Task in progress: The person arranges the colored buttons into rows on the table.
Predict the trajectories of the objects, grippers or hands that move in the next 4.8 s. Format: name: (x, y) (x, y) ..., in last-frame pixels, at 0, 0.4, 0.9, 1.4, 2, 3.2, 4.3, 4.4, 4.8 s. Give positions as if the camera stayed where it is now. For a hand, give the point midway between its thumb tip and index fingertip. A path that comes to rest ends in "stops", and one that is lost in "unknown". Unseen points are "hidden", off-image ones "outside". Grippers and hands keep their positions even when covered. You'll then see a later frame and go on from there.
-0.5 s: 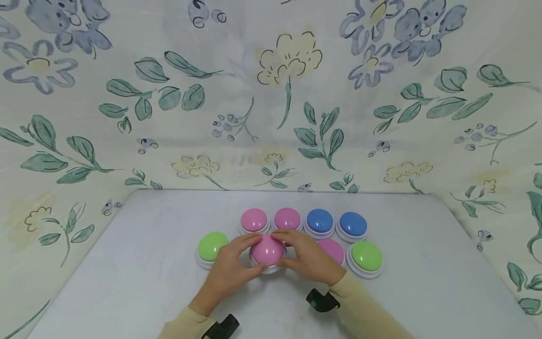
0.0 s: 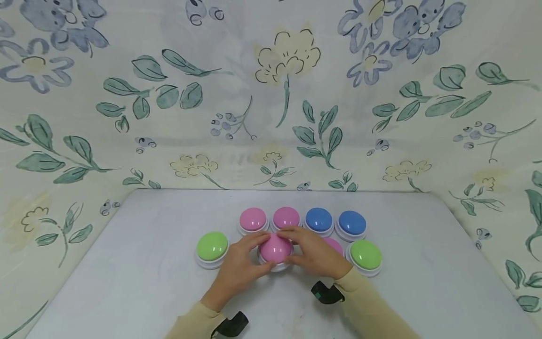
pink button with white base: (275, 250) (280, 250) (283, 251) (285, 251) stops
left hand: (259, 247) (264, 247) (268, 247) (269, 248) (273, 247) (254, 241) (220, 232) (218, 232) (205, 234)
right hand: (265, 245) (270, 245) (273, 245) (275, 246) (277, 245) (266, 238) (240, 238) (237, 239) (226, 241)

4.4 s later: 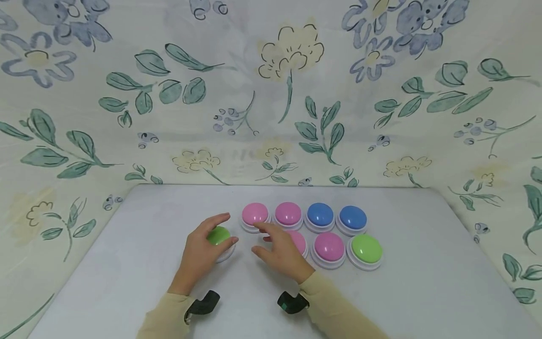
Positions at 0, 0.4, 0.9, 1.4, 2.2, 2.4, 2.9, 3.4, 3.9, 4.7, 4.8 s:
green button with white base: (218, 241) (218, 241) (218, 241) (215, 243) (215, 243) (215, 243) (216, 243) (219, 243) (226, 242) (238, 242) (239, 242)
left hand: (220, 227) (208, 229) (200, 232) (196, 234) (199, 238) (199, 238) (200, 239) (203, 238) (209, 238) (221, 238) (222, 238)
right hand: (240, 234) (229, 236) (218, 236) (212, 240) (211, 238) (210, 237) (211, 238) (214, 238) (221, 237) (233, 238) (234, 237)

